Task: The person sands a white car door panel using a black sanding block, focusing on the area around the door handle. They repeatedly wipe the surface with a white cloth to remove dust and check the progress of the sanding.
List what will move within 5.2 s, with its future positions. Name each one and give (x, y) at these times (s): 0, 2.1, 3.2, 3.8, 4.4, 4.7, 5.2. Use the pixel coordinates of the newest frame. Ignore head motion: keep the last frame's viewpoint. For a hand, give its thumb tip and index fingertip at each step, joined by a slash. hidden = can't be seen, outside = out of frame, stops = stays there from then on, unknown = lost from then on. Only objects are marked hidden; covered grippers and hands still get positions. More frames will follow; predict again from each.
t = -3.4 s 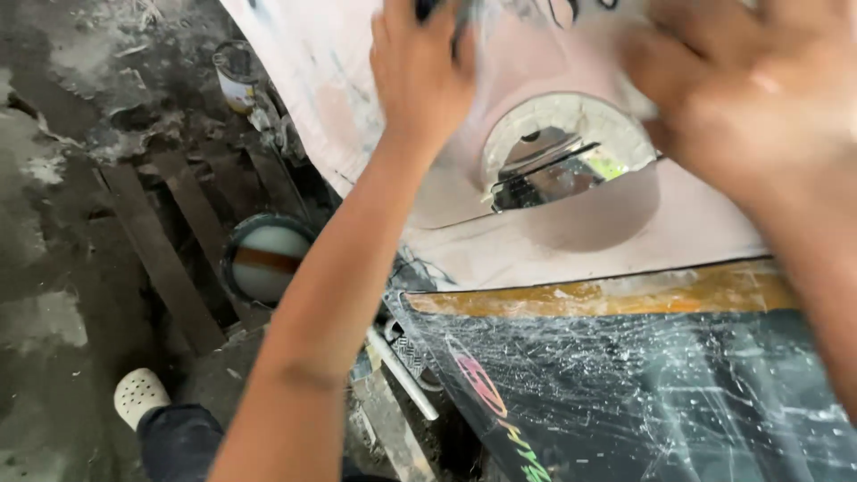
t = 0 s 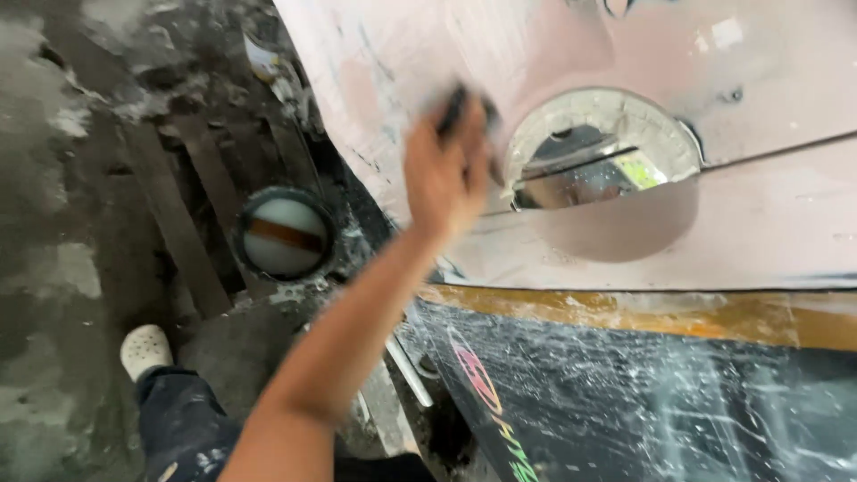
black sanding block: (465, 120) (427, 139) (355, 358) (365, 220) (313, 192) (503, 83) outside
crumpled white cloth: hidden (751, 89) (424, 352) (359, 159) (616, 3) outside outside
left hand: (474, 105)/(476, 87) (432, 126)/(394, 88) (357, 323)/(387, 322) (330, 202)/(358, 166) (593, 28)/(626, 15) outside outside

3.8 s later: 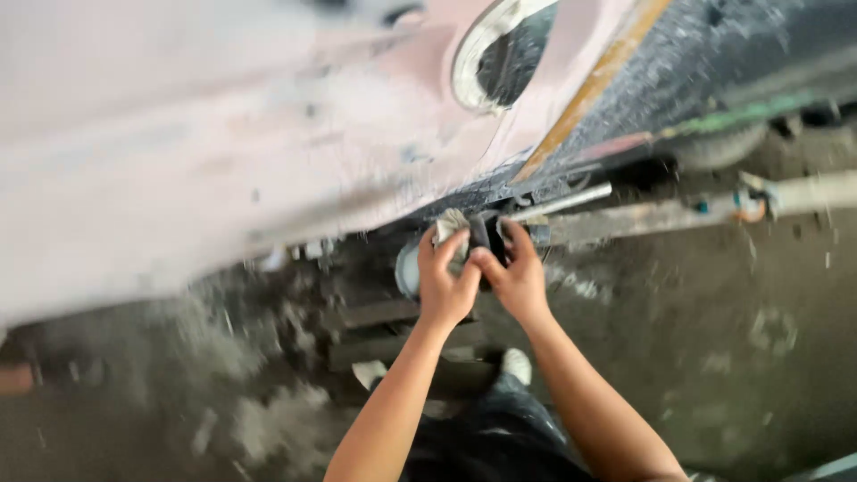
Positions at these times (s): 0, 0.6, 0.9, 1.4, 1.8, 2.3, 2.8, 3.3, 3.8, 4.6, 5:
black sanding block: (489, 237) (459, 261) (461, 156) (420, 63) (387, 105) (416, 64) (410, 93) (391, 86) (418, 55) (433, 115) (420, 65)
crumpled white cloth: (451, 232) (428, 69) (381, 81) (311, 113) (314, 103) stops
left hand: (476, 255)/(455, 233) (435, 83)/(440, 68) (394, 99)/(397, 95) (315, 137)/(327, 133) (313, 130)/(326, 129) (315, 128)/(331, 126) stops
right hand: (481, 248)/(492, 220) (464, 247)/(466, 233) (437, 168)/(482, 134) (381, 98)/(425, 65) (378, 113)/(418, 85) (395, 96)/(435, 60) (392, 101)/(434, 63) (382, 97)/(430, 65) (385, 85)/(437, 54) (408, 117)/(443, 82) (395, 91)/(443, 56)

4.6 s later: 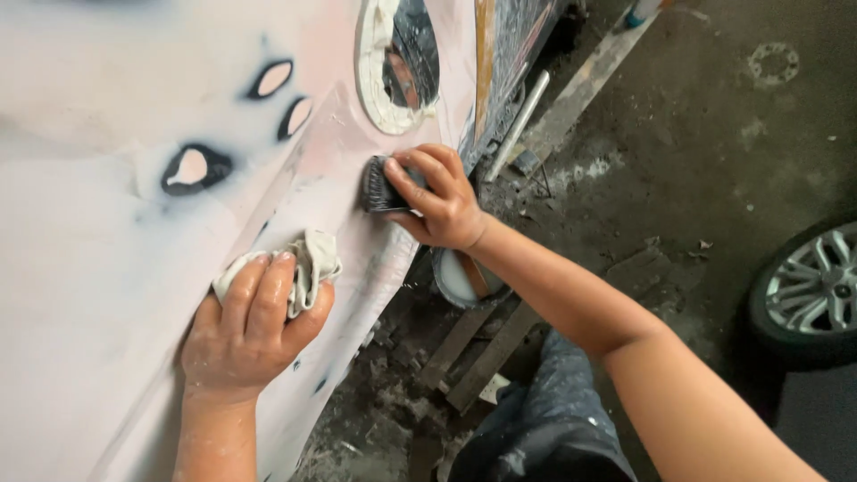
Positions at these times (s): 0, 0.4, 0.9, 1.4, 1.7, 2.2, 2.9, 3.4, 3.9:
black sanding block: (390, 186) (342, 160) (356, 198) (331, 163) (320, 193) (343, 150) (316, 235) (322, 183) (339, 134)
crumpled white cloth: (288, 269) (290, 276) (284, 265) (299, 217) (271, 97) (249, 109) (255, 102) (253, 105) (264, 103)
left hand: (310, 286)/(320, 277) (308, 289)/(320, 280) (308, 282)/(316, 278) (295, 225)/(300, 220) (239, 126)/(243, 145) (243, 124)/(251, 130) (238, 121)/(255, 116) (229, 122)/(250, 115) (235, 126)/(254, 112)
right hand: (370, 206)/(374, 153) (341, 200)/(356, 135) (341, 219)/(355, 157) (329, 229)/(333, 170) (314, 244)/(330, 180) (318, 213)/(333, 148) (321, 238)/(333, 171) (320, 229)/(337, 161) (321, 189)/(350, 123)

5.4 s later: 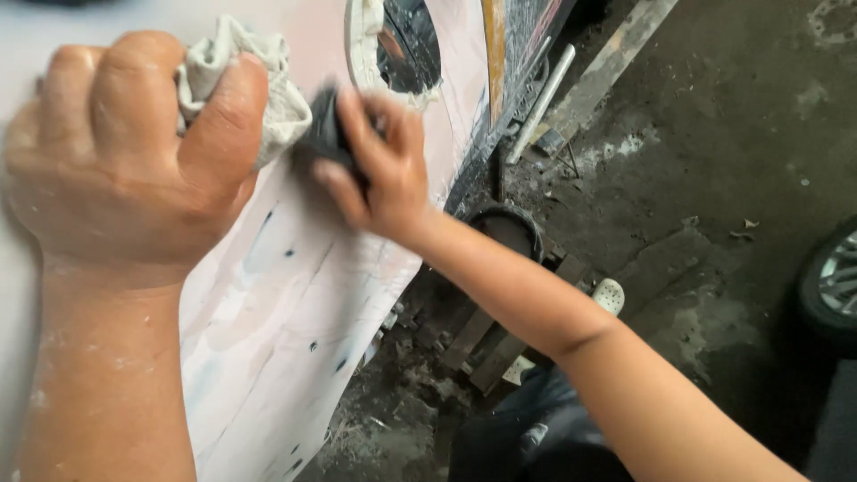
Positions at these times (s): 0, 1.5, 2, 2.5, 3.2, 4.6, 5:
black sanding block: (332, 131) (341, 161) (380, 169) (325, 176) (325, 130) (342, 166) (337, 137)
crumpled white cloth: (238, 94) (243, 81) (238, 89) (247, 85) (234, 67) (212, 66) (203, 64)
left hand: (177, 98)/(219, 85) (195, 109)/(224, 82) (187, 110)/(225, 82) (214, 111)/(235, 92) (193, 103)/(227, 82) (239, 90)/(227, 65) (212, 94)/(215, 71)
right hand: (320, 177)/(341, 109) (345, 194)/(351, 142) (375, 196)/(374, 148) (347, 187)/(343, 143) (322, 195)/(337, 130) (327, 182)/(337, 126) (332, 169)/(343, 111)

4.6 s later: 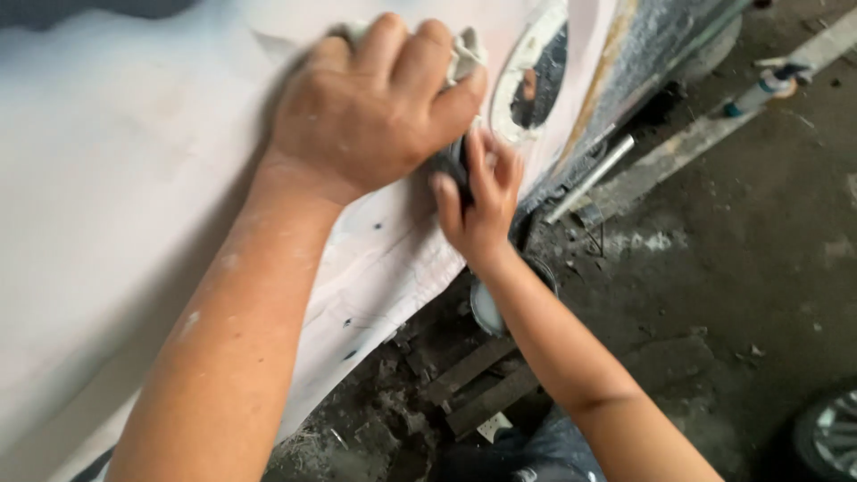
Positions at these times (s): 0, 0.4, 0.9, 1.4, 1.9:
black sanding block: (458, 167) (466, 142) (457, 170) (709, 300) (764, 330)
crumpled white cloth: (449, 54) (451, 50) (457, 61) (418, 134) (490, 34)
left hand: (457, 77)/(461, 57) (443, 73)/(457, 58) (449, 69)/(459, 58) (450, 163)/(431, 171) (550, 49)/(544, 63)
right hand: (438, 177)/(470, 134) (448, 167)/(482, 123) (443, 174)/(478, 130) (698, 311)/(717, 288) (758, 339)/(767, 326)

